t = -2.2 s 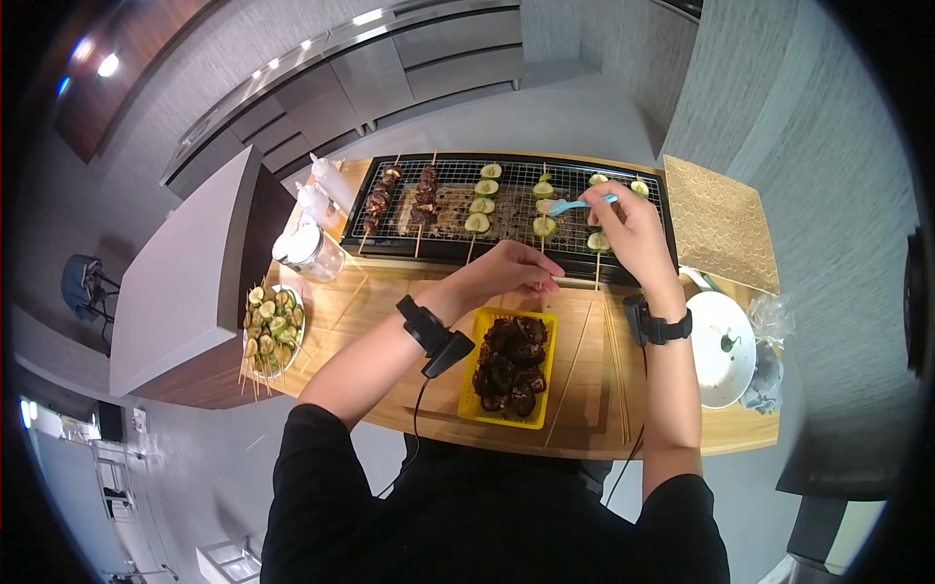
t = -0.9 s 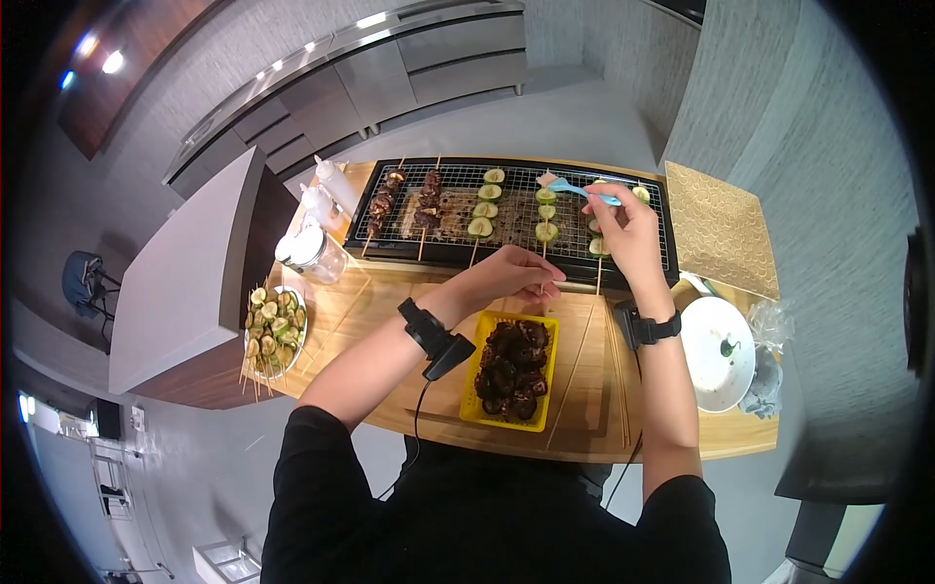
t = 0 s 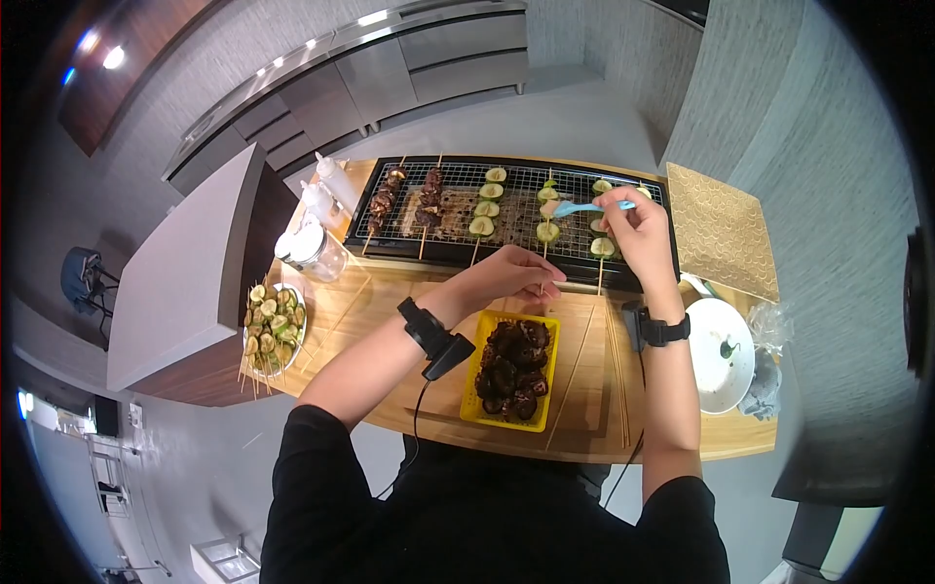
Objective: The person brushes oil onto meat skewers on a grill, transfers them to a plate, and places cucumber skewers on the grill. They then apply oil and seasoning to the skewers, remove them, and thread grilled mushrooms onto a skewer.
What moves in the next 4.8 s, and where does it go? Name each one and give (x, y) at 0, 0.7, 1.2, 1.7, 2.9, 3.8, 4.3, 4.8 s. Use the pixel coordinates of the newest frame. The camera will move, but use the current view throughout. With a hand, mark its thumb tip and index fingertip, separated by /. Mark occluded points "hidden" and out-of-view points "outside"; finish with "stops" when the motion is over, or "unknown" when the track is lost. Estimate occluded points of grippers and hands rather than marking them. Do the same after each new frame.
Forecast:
right hand: (604, 202)/(599, 207) (610, 191)/(604, 212) (603, 194)/(599, 216) (612, 189)/(607, 210) (606, 201)/(604, 205) (586, 213)/(587, 210) (584, 211)/(584, 207) (583, 211)/(580, 205)

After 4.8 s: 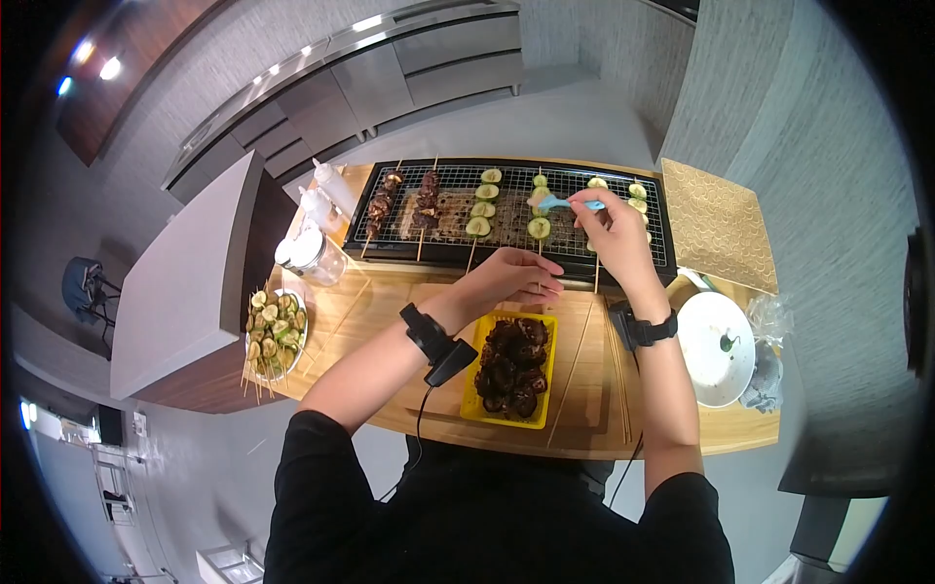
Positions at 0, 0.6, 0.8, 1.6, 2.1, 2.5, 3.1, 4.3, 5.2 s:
light blue basting brush: (567, 203) (570, 191) (571, 191) (566, 202) (570, 210) (580, 213) (572, 218) (654, 196) (636, 235)
left hand: (544, 273)/(557, 276) (545, 271)/(557, 275) (547, 271)/(557, 275) (547, 269)/(559, 274) (548, 270)/(559, 274) (547, 269)/(558, 274) (549, 271)/(557, 275) (567, 307)/(562, 308) (607, 275)/(614, 274)
right hand: (578, 208)/(574, 202) (582, 205)/(577, 194) (582, 205)/(577, 192) (579, 205)/(575, 198) (581, 205)/(580, 206) (588, 195)/(587, 211) (580, 200)/(579, 215) (669, 196)/(665, 196) (647, 230)/(645, 229)

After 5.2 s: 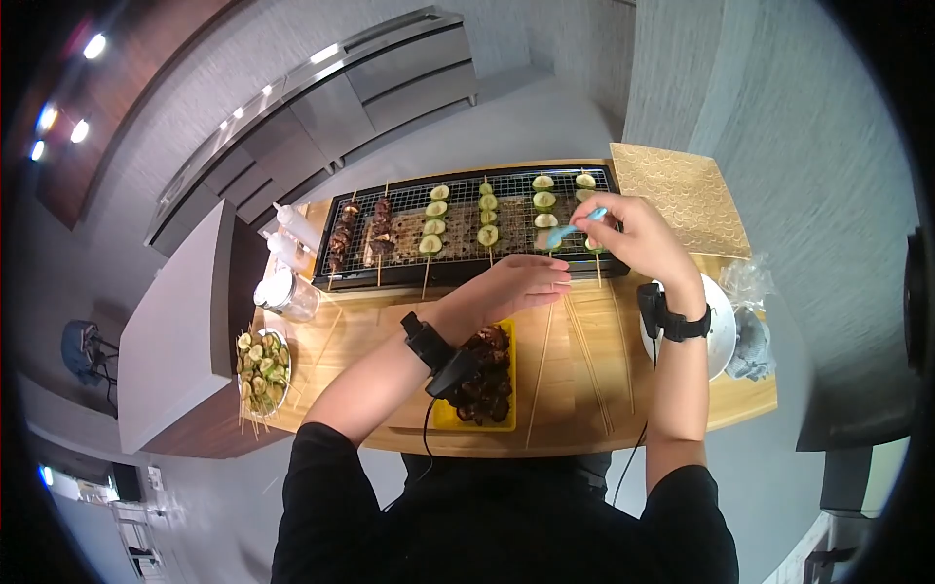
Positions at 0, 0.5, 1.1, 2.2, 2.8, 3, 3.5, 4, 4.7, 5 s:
light blue basting brush: (573, 226) (574, 223) (570, 202) (565, 192) (572, 186) (571, 187) (577, 207) (588, 209) (585, 217) (593, 210)
right hand: (582, 219)/(582, 218) (588, 219)/(586, 216) (586, 209)/(583, 207) (581, 195)/(576, 184) (586, 191)/(582, 183) (587, 190)/(581, 186) (588, 192)/(589, 202) (597, 179)/(603, 201) (583, 204)/(593, 209) (590, 198)/(597, 202)

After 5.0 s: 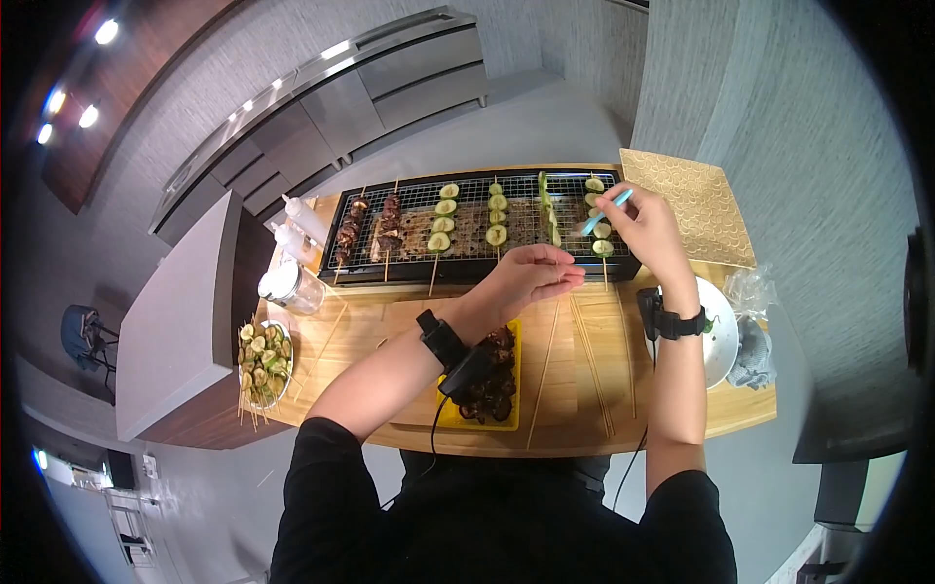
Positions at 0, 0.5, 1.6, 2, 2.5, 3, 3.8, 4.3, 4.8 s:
light blue basting brush: (602, 213) (603, 201) (585, 214) (586, 221) (585, 216) (589, 208) (589, 191) (582, 189) (573, 193)
right hand: (599, 202)/(607, 206) (608, 192)/(608, 191) (586, 208)/(590, 213) (589, 211)/(593, 217) (585, 212)/(590, 216) (590, 205)/(594, 208) (594, 196)/(593, 190) (591, 196)/(588, 188) (583, 201)/(578, 190)

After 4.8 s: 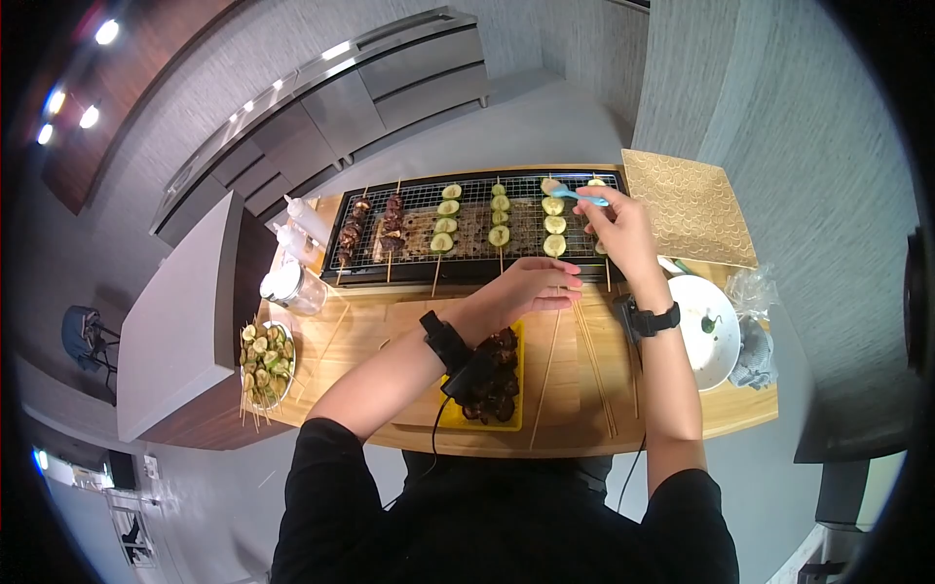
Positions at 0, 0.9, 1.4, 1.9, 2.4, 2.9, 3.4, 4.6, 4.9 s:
light blue basting brush: (576, 194) (586, 196) (632, 200) (645, 226) (636, 232) (638, 222) (635, 213) (623, 192) (627, 192)
left hand: (569, 274)/(576, 273) (569, 276)/(577, 271) (569, 291)/(582, 293) (608, 321)/(613, 317) (619, 284)/(622, 281) (615, 273)/(621, 280) (616, 274)/(621, 280) (611, 278)/(618, 279) (615, 282)/(619, 280)
right hand: (586, 202)/(580, 191) (595, 197)/(591, 196) (645, 196)/(639, 196) (656, 217)/(653, 222) (645, 222)/(643, 229) (650, 209)/(648, 215) (648, 204)/(644, 208) (637, 195)/(632, 188) (637, 191)/(634, 190)

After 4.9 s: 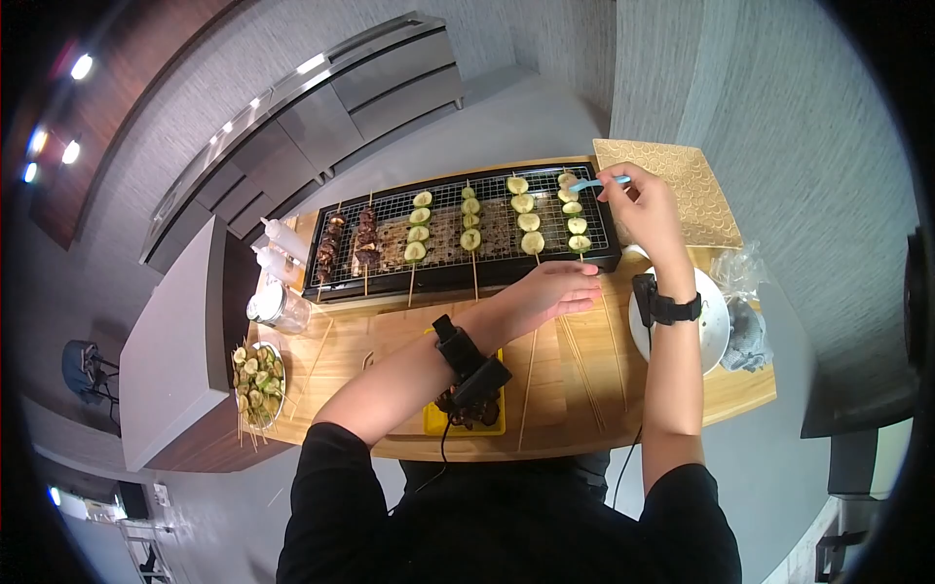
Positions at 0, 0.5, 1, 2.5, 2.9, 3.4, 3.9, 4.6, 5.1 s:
light blue basting brush: (595, 182) (607, 204) (626, 195) (611, 207) (609, 201) (599, 197) (593, 186) (582, 183) (595, 189)
left hand: (590, 276)/(596, 273) (594, 274)/(600, 270) (596, 255)/(601, 250) (594, 262)/(601, 258) stops
right hand: (605, 181)/(602, 180) (611, 180)/(615, 198) (634, 160)/(636, 186) (615, 180)/(619, 200) (615, 176)/(619, 193) (605, 176)/(608, 188) (605, 179)/(601, 180) (593, 184)/(591, 180) (605, 182)/(602, 182)

